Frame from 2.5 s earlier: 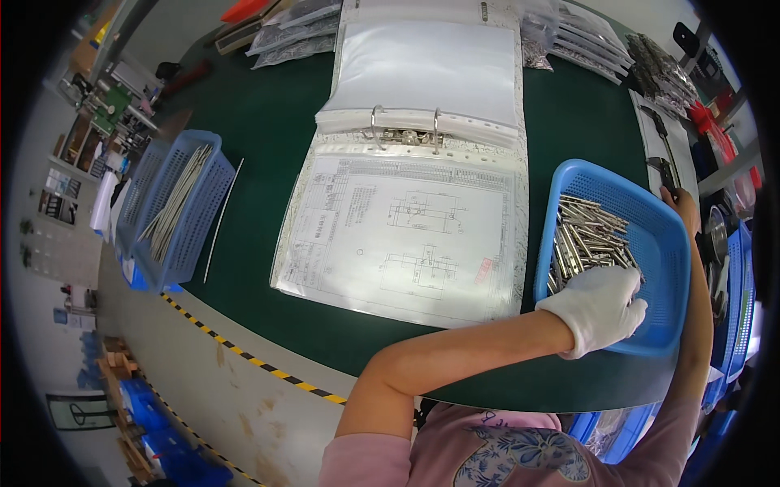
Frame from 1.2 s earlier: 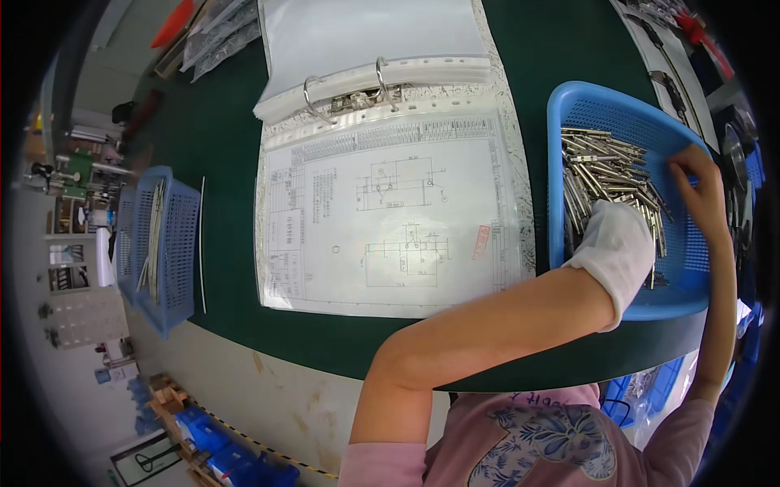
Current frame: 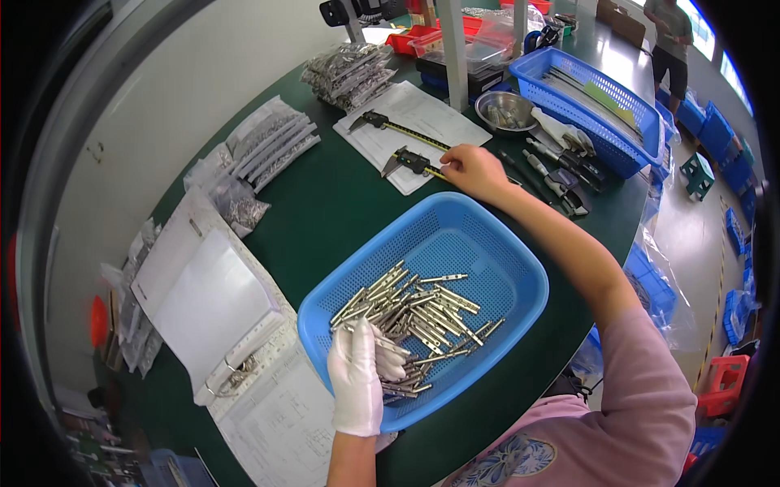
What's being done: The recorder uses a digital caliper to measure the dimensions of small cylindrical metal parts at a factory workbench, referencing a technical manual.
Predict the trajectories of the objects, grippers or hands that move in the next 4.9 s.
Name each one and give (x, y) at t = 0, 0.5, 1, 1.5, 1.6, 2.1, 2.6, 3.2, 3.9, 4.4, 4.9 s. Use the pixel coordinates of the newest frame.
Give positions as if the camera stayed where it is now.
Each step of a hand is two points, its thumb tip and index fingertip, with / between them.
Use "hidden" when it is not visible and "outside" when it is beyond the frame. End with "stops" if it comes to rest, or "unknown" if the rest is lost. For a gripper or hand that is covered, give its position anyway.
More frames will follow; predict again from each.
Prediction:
digital caliper: (436, 172) (432, 187) (432, 184) (432, 186) (430, 187) (431, 187) (429, 181) (429, 315) (406, 313) (383, 296) (385, 300)
handful of metal pins: (388, 351) (407, 370) (410, 374) (411, 375) (411, 376) (415, 378) hidden hidden hidden hidden hidden
left hand: (356, 319)/(376, 335) (392, 349)/(400, 356) (400, 359)/(405, 365) (401, 360)/(406, 366) (400, 360)/(405, 366) (412, 360)/(413, 367) (420, 353)/(407, 357) (352, 325)/(390, 319) (337, 334)/(365, 329) (316, 339)/(345, 336) (316, 341)/(348, 343)
right hand: (444, 171)/(445, 165) (410, 190)/(420, 180) (411, 189)/(399, 183) (414, 191)/(406, 178) (414, 193)/(408, 182) (413, 193)/(407, 169) (407, 190)/(419, 172) (425, 342)/(415, 315) (400, 330)/(399, 324) (405, 332)/(425, 317) (407, 338)/(389, 319)

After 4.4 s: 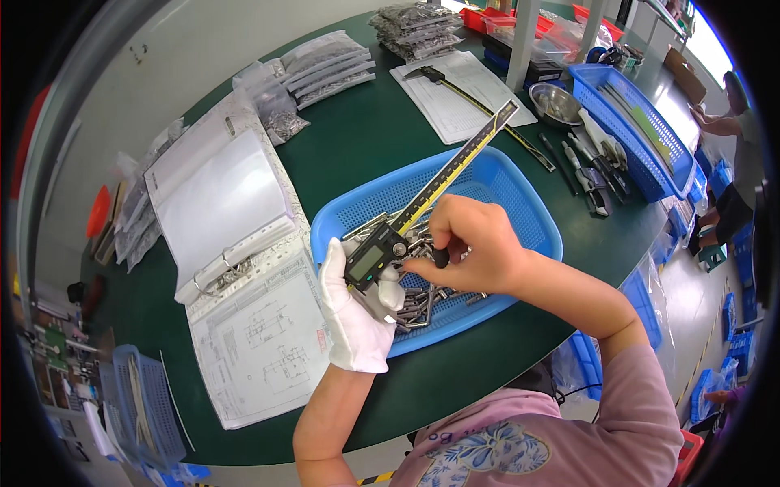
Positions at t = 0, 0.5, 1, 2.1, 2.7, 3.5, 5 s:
left hand: (330, 240)/(360, 244) (329, 242)/(360, 253) (339, 239)/(371, 244) (348, 239)/(383, 241) (342, 241)/(371, 252) (339, 241)/(370, 254) (343, 237)/(383, 241)
right hand: (420, 257)/(446, 243) (420, 264)/(410, 236) (424, 256)/(416, 247) (424, 254)/(419, 242) (432, 221)/(421, 230) (419, 260)/(414, 248) (429, 254)/(421, 246)

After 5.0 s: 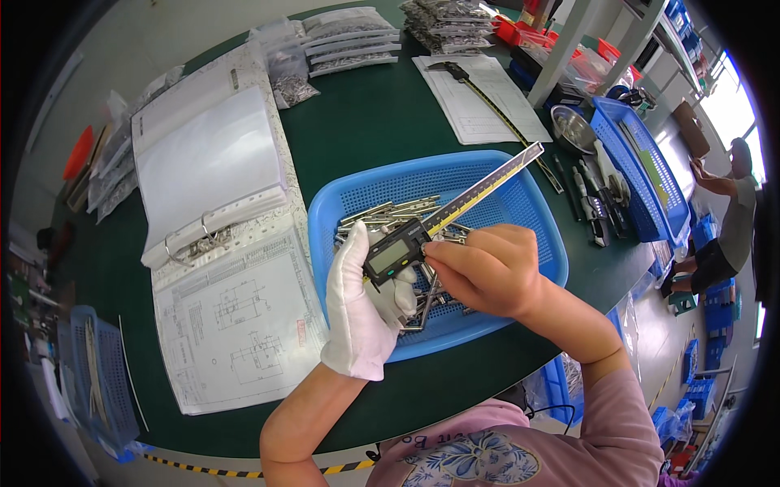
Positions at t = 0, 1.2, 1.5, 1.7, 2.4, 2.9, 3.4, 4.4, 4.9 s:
digital caliper: (434, 223) (437, 223) (437, 225) (437, 225) (414, 215) (422, 222) stops
small black battery cover: hidden hidden hidden hidden hidden hidden (447, 227) (441, 231) (422, 245)
left hand: (351, 222)/(394, 233) (354, 223)/(399, 232) (367, 224)/(400, 243) (359, 220)/(397, 230) (337, 229)/(374, 232) (341, 227)/(380, 238) (340, 229)/(377, 236) (339, 227)/(376, 239) (342, 224)/(380, 232)
right hand: (441, 255)/(438, 247) (447, 254)/(448, 246) (449, 256)/(442, 250) (448, 256)/(440, 248) (440, 265)/(419, 233) (488, 240)/(486, 237) (455, 234)/(457, 217) (453, 248)/(450, 231) (442, 254)/(436, 241)

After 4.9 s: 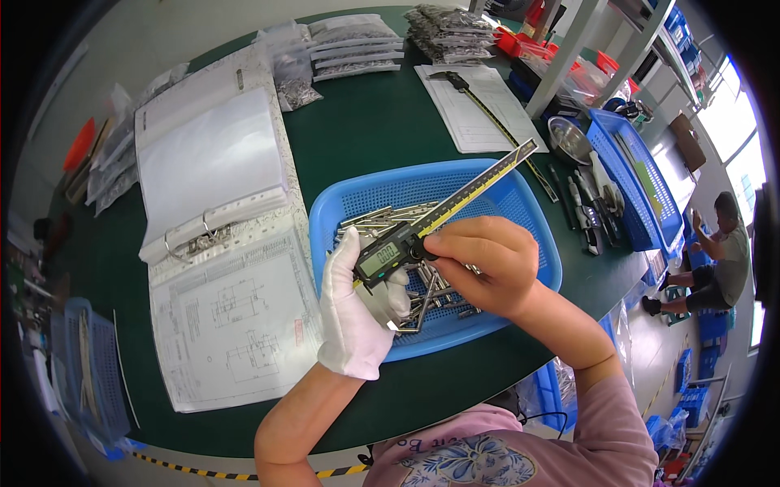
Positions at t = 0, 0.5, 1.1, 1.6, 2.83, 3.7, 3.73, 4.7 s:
digital caliper: (424, 225) (425, 225) (432, 235) (438, 246) (550, 225) (540, 239) (538, 238) (480, 205)
cylindrical metal pin: hidden hidden hidden hidden hidden (385, 249) (385, 249) (350, 239)
left hand: (345, 225)/(380, 234) (350, 228)/(387, 235) (354, 233)/(387, 239) (356, 239)/(383, 243) (387, 270)/(372, 236) (389, 258)/(373, 254) (389, 253)/(376, 251) (359, 227)/(384, 223)
right hand: (440, 257)/(435, 243) (429, 269)/(425, 250) (436, 269)/(426, 241) (434, 278)/(426, 233) (531, 258)/(550, 207) (526, 260)/(544, 239) (525, 259)/(543, 237) (461, 221)/(484, 187)

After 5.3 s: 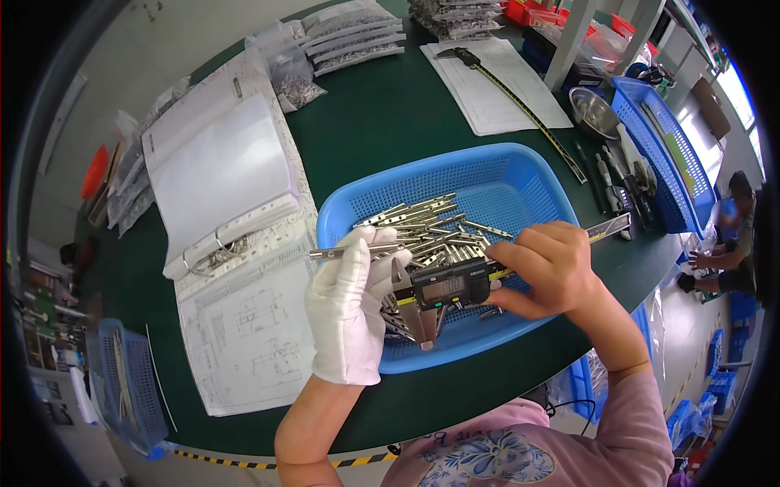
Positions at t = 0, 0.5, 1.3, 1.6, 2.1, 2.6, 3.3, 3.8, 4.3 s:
digital caliper: (494, 269) (494, 270) (503, 277) (500, 274) (497, 271) (495, 273) (507, 263) (475, 188) (477, 198)
cylindrical metal pin: (356, 251) (362, 254) (348, 257) (352, 261) (354, 268) (355, 266) (360, 257) (410, 255) (459, 253)
left hand: (349, 248)/(372, 231) (361, 249)/(372, 232) (349, 241)/(364, 255) (361, 242)/(366, 248) (370, 250)/(364, 253) (367, 250)/(364, 255) (382, 241)/(387, 241) (414, 230)/(436, 245) (463, 260)/(472, 251)
right hand: (487, 294)/(503, 256) (487, 293)/(501, 255) (493, 300)/(507, 257) (492, 298)/(504, 254) (489, 299)/(498, 251) (495, 295)/(490, 249) (502, 290)/(513, 250) (484, 228)/(492, 192) (488, 236)/(485, 225)

